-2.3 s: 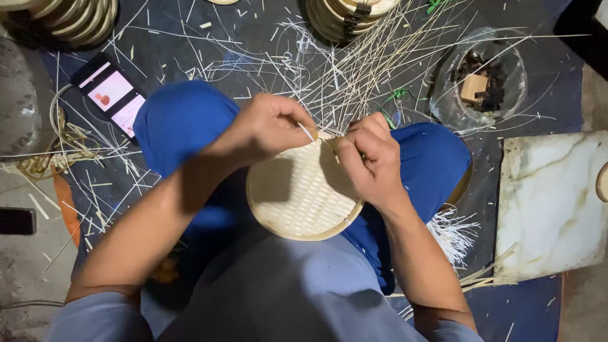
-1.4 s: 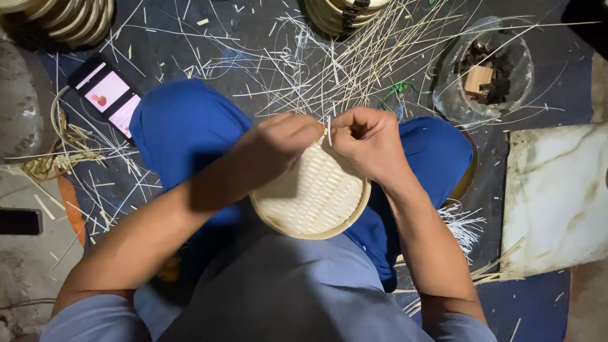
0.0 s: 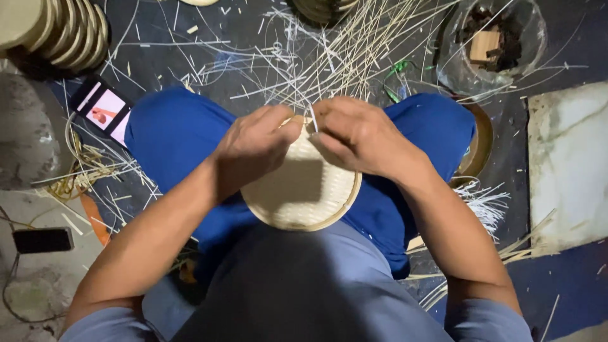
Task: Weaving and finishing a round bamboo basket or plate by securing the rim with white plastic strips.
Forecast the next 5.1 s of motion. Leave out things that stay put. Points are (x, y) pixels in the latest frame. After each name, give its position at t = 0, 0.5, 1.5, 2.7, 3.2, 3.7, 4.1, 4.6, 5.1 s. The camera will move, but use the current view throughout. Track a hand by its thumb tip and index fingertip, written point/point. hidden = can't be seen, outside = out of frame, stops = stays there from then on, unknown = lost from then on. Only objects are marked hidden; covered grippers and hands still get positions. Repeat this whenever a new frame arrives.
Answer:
round woven bamboo tray: (302, 175) (314, 179) (301, 177) (315, 190) (316, 170) (307, 118) (313, 124) (333, 128) (354, 136)
white plastic binding strip: (313, 117) (320, 118) (310, 142) (330, 131) (373, 97) (345, 125) (383, 178) (418, 188) (427, 184)
left hand: (287, 138)/(297, 126) (303, 137)/(317, 128) (299, 138)/(318, 118) (330, 156)/(313, 140) (337, 171)/(334, 164) (315, 156)/(315, 138) (308, 159)/(316, 134) (316, 156)/(317, 137) (319, 180)/(335, 156)
right hand: (315, 140)/(319, 130) (317, 105)/(330, 117) (311, 153)/(312, 145) (333, 135)/(332, 133) (358, 151)/(354, 152) (352, 172)/(351, 162) (406, 195)/(425, 161) (342, 190)/(346, 177) (340, 215)/(349, 204)

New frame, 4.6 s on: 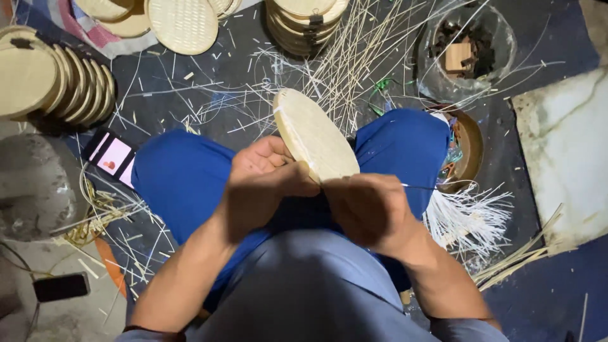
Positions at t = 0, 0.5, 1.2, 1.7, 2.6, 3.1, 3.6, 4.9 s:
round woven bamboo tray: (315, 141) (334, 145) (248, 182) (271, 172) (314, 177) (321, 187) (298, 177) (326, 194)
white plastic binding strip: (401, 184) (412, 181) (323, 137) (336, 128) (383, 134) (359, 125) (326, 104) (356, 106)
large metal scissors: hidden hidden hidden hidden (389, 299) (433, 236) (436, 234) (446, 218)
left hand: (303, 168)/(304, 152) (309, 190)/(319, 164) (228, 119)/(233, 109) (244, 125)/(244, 115) (305, 161)/(312, 117) (326, 203)/(352, 138) (311, 179)/(309, 136) (289, 133)/(305, 129)
right hand: (332, 196)/(332, 183) (331, 218)/(337, 207) (381, 219)/(384, 214) (353, 216)/(361, 213) (384, 285)/(392, 280) (436, 261)/(461, 223) (431, 258)/(453, 232) (426, 225)/(437, 224)

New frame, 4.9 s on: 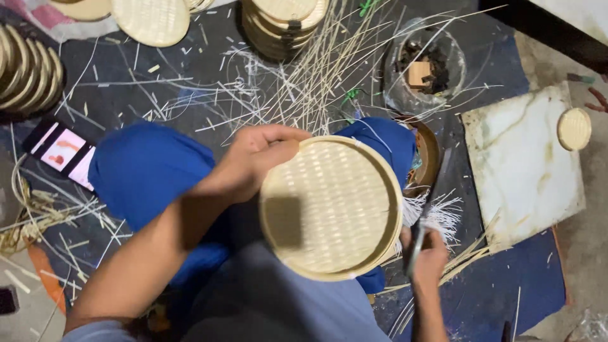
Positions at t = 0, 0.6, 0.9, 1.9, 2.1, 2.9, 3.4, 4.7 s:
round woven bamboo tray: (332, 208) (327, 197) (337, 211) (323, 219) (328, 218) (323, 216) (320, 216) (324, 222)
white plastic binding strip: (366, 125) (373, 125) (377, 153) (459, 185) (449, 195) (402, 245) (394, 260) (420, 247)
left hand: (299, 146)/(312, 142) (322, 148)/(321, 151) (348, 157)/(347, 156) (335, 164)/(339, 163) (342, 160)/(349, 162) (327, 161)/(337, 169) (334, 165)/(338, 171) (338, 181)/(341, 173)
right hand: (403, 234)/(412, 233) (389, 244)/(387, 245) (433, 170)/(445, 142) (463, 191)/(450, 196) (429, 186)/(434, 182) (365, 179)/(370, 177) (362, 179)/(365, 177) (369, 173)/(372, 172)

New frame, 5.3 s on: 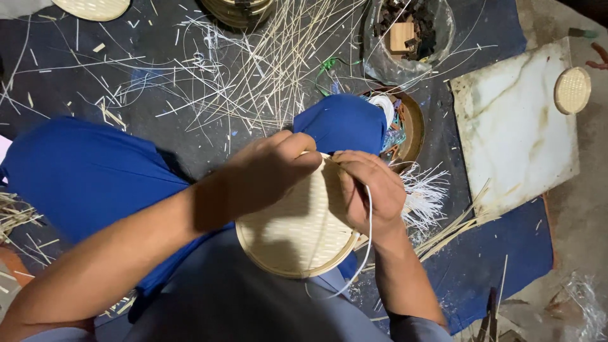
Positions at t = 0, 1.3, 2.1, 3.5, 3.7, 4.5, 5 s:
round woven bamboo tray: (298, 215) (305, 217) (304, 215) (322, 220) (321, 219) (294, 224) (294, 221)
white plastic binding strip: (368, 249) (419, 262) (437, 261) (435, 241) (458, 252) (416, 268) (393, 271)
left hand: (295, 174)/(313, 164) (304, 180)/(324, 164) (306, 173)/(322, 160) (317, 170)/(321, 161) (332, 169)/(335, 155) (310, 166)/(316, 169) (312, 164)/(312, 162)
right hand: (341, 166)/(344, 163) (358, 170)/(358, 169) (368, 174)/(368, 170) (377, 171)/(378, 164) (380, 170)/(381, 161) (355, 180)/(360, 178) (346, 183)/(353, 183)

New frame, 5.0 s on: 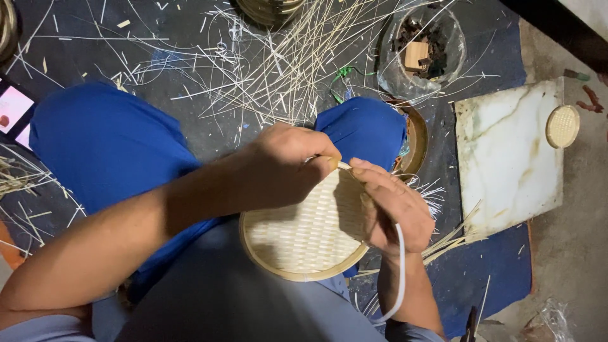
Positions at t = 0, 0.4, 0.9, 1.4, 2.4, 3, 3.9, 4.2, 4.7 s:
round woven bamboo tray: (306, 219) (304, 219) (310, 221) (307, 218) (307, 221) (298, 212) (316, 187) stops
white plastic binding strip: (402, 276) (382, 263) (496, 238) (475, 233) (388, 246) (484, 251) (371, 140) stops
left hand: (329, 164)/(329, 163) (331, 164)/(329, 165) (336, 170)/(338, 166) (333, 176)/(331, 166) (322, 184)/(336, 164) (317, 172)/(320, 162) (301, 177)/(307, 159) (306, 178)/(303, 160) (302, 175)/(305, 158)
right hand: (361, 186)/(368, 187) (343, 213)/(365, 187) (388, 172)/(383, 166) (380, 158)/(373, 155) (364, 172)/(367, 173) (438, 165)/(428, 161) (322, 170)/(314, 177) (322, 169)/(318, 176) (321, 168)/(315, 172)

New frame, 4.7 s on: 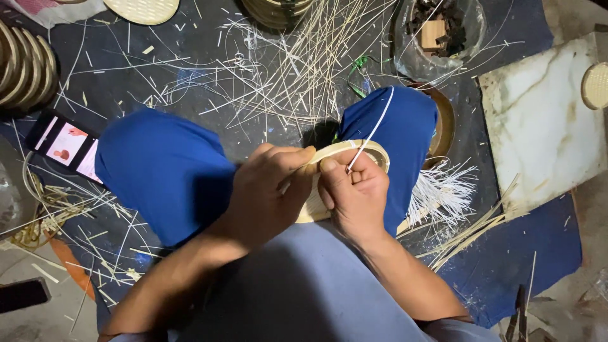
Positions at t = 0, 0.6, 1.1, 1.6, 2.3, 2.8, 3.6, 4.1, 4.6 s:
round woven bamboo tray: (333, 181) (337, 175) (242, 35) outside stops
white plastic binding strip: (374, 128) (378, 124) (374, 114) (240, 88) hidden hidden hidden hidden hidden
long white plastic strip: hidden hidden hidden hidden hidden hidden hidden (428, 71) (315, 92)
left hand: (309, 169)/(309, 153) (312, 173)/(308, 162) outside (283, 131)/(289, 129) (194, 108)/(174, 99) (203, 116)/(187, 108) (207, 121)/(193, 114) (324, 137)/(329, 94) (107, 80)/(99, 85)
right hand: (329, 161)/(324, 166) (327, 163)/(324, 166) (349, 162)/(333, 161) (290, 166)/(282, 173) (457, 120)/(458, 125) (391, 123)/(396, 123) (370, 100)/(375, 98) (364, 113)/(364, 104) (488, 113)/(485, 112)

